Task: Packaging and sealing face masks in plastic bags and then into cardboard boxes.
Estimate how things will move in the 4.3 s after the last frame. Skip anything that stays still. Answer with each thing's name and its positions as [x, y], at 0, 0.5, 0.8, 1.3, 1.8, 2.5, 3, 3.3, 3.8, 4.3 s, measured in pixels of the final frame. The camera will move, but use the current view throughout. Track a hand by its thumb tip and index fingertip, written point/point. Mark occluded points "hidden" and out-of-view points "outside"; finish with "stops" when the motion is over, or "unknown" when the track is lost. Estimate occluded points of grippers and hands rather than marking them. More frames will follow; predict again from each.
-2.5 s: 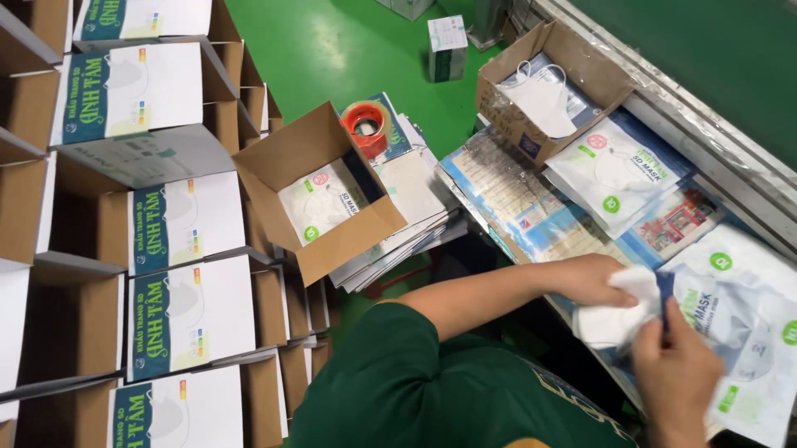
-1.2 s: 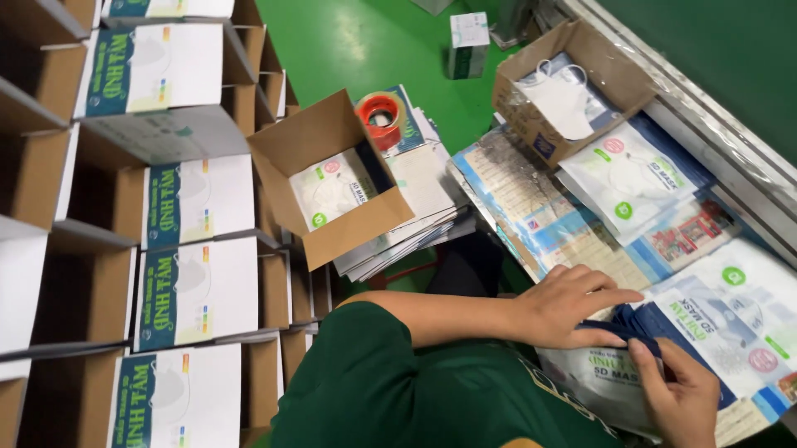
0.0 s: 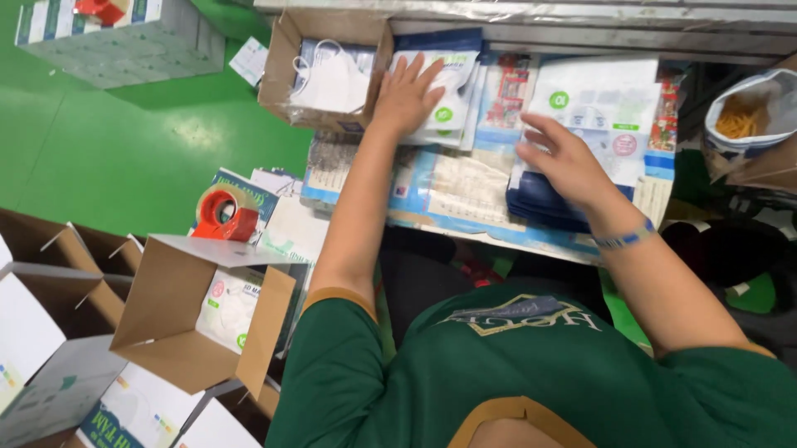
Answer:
stack of white face masks: hidden hidden outside outside outside [463, 206] [461, 199] [470, 192] [555, 270] [602, 274]
white and blue plastic mask bag: [585, 139] [585, 139] [585, 139] [585, 139] [585, 139] [585, 139] [585, 139] [585, 139] [585, 139] [607, 145]
left hand: [445, 91]/[443, 60] [475, 187]/[472, 162] [479, 184]/[475, 163] outside outside [458, 218]/[440, 170] [439, 208]/[438, 173] [445, 212]/[437, 175] [538, 246]/[546, 194] [597, 268]/[595, 247]
right hand: [522, 148]/[527, 116] [671, 88]/[710, 39] outside outside outside [466, 211]/[464, 189] [463, 206]/[461, 168] [471, 224]/[466, 206] [619, 198]/[622, 185] [617, 196]/[616, 183]

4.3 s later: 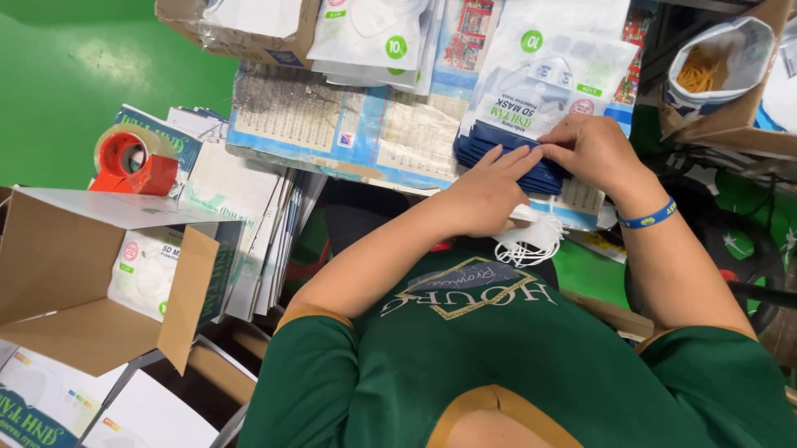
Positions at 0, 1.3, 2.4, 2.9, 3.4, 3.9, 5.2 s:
stack of white face masks: [526, 236] [507, 237] hidden hidden hidden hidden hidden
white and blue plastic mask bag: [538, 97] [539, 77] [475, 209] [454, 250] [396, 27] outside [38, 344]
left hand: [521, 230]/[521, 208] [506, 223]/[507, 197] [464, 225]/[478, 211] [421, 255]/[418, 215] outside [373, 26]/outside outside
right hand: [544, 154]/[545, 140] [538, 119]/[527, 107] [438, 271]/[409, 234] [456, 236]/[455, 227] outside outside [305, 317]/[265, 300]

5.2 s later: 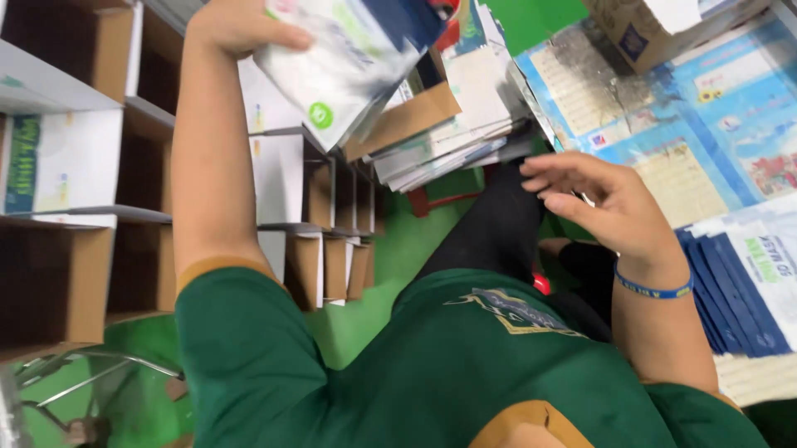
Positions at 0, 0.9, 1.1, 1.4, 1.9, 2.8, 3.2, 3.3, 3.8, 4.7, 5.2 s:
white printed cardboard mask box: [398, 115] [341, 67] [352, 63] [345, 59] [363, 78] [356, 67] [345, 68] [344, 73] [333, 67] [287, 139] [287, 139]
orange tape dispenser: outside outside outside outside outside outside outside outside [409, 35] [467, 68] [454, 95]
white and blue plastic mask bag: [349, 56] [375, 93] [385, 87] [369, 89] [353, 112] hidden hidden hidden hidden hidden hidden
left hand: [303, 43]/[314, 10] [413, 98]/[395, 53] [414, 105]/[397, 55] [397, 107]/[397, 51] [378, 96]/[376, 82] [366, 113]/[349, 67] [367, 115]/[310, 64] [358, 107]/[332, 75] [339, 100]/[336, 82] [343, 59]/[370, 87] [308, 86]/[318, 94]
right hand: [548, 203]/[533, 164] [424, 74]/[398, 25] [436, 78]/[424, 26] [404, 81]/[405, 33] [383, 116]/[387, 101] [435, 48]/[419, 64] [369, 71]/[397, 67] [374, 54]/[398, 53] [388, 56]/[407, 30] [409, 56]/[443, 67] [402, 83]/[444, 90]

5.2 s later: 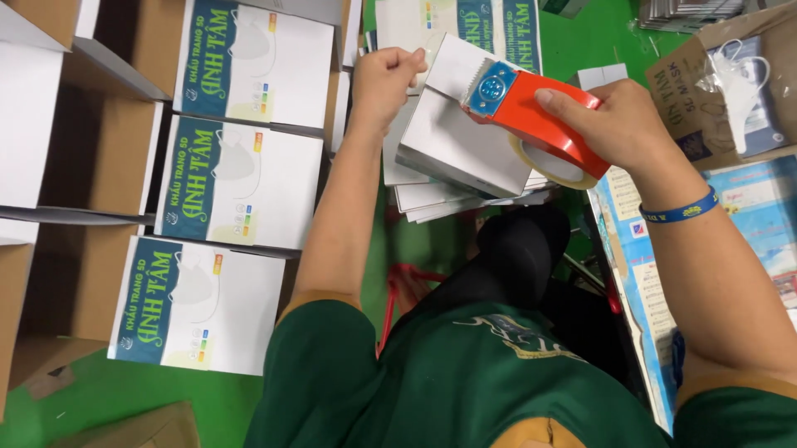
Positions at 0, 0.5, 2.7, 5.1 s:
white printed cardboard mask box: [463, 124] [463, 124] [493, 43] outside
orange tape dispenser: [536, 118] [503, 116] [492, 11] hidden
left hand: [420, 54]/[424, 67] [408, 81]/[407, 96] [415, 84]/[397, 29] [518, 184]/[522, 171]
right hand: [546, 102]/[568, 122] [485, 90]/[546, 114] [487, 32]/[510, 29] unknown

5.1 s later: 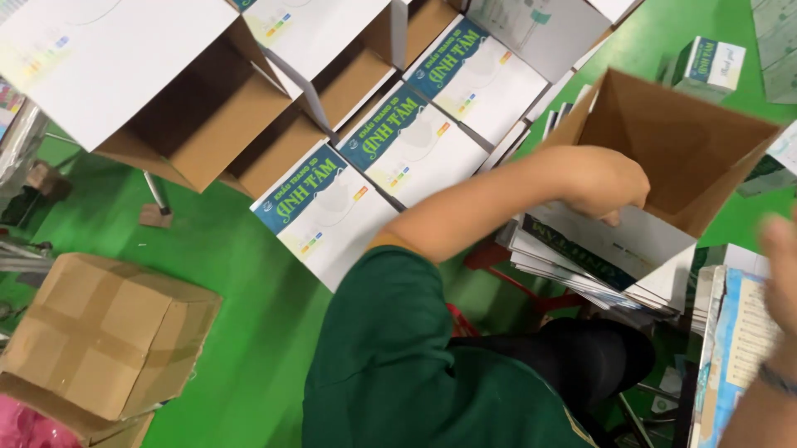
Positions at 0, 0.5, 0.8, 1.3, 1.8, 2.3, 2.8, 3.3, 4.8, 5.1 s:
white printed cardboard mask box: [648, 180] [594, 131] [583, 104] [569, 108] stops
stack of white face masks: hidden hidden hidden hidden outside outside [764, 387] outside outside outside
left hand: [611, 224]/[618, 215] [569, 223]/[586, 184] [582, 185]/[567, 159] outside outside outside [758, 383]/outside [781, 414]/outside outside outside

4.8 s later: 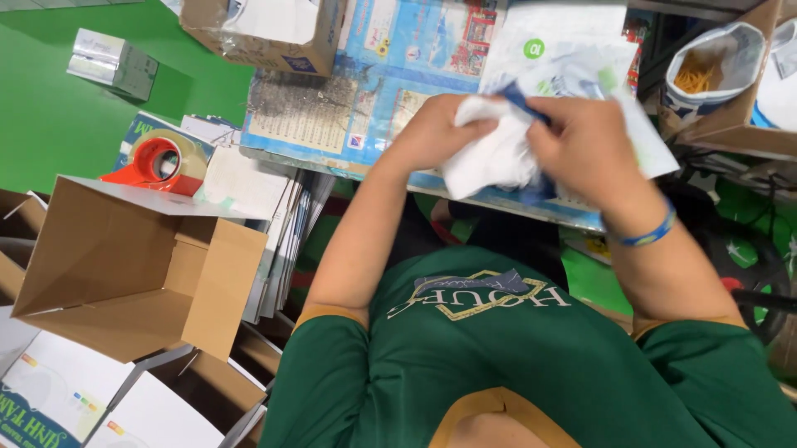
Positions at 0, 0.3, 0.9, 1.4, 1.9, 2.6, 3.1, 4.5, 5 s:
stack of white face masks: [489, 149] [462, 129] hidden hidden hidden hidden hidden hidden hidden
white and blue plastic mask bag: [592, 124] [538, 108] [520, 231] [492, 187] [491, 173] [393, 34] stops
stack of white face masks: hidden hidden hidden hidden hidden outside outside [428, 137] [508, 210]
left hand: [495, 128]/[503, 111] [487, 132]/[490, 124] [493, 250]/[501, 247] [478, 176]/[473, 169] [494, 121]/[486, 116] outside outside [400, 160]/[393, 123] [486, 203]/[494, 178]
right hand: [533, 129]/[532, 100] [491, 156]/[489, 114] [505, 231]/[507, 217] [506, 174]/[517, 170] [565, 130]/[557, 116] outside outside [425, 174]/[422, 121] [551, 152]/[554, 143]

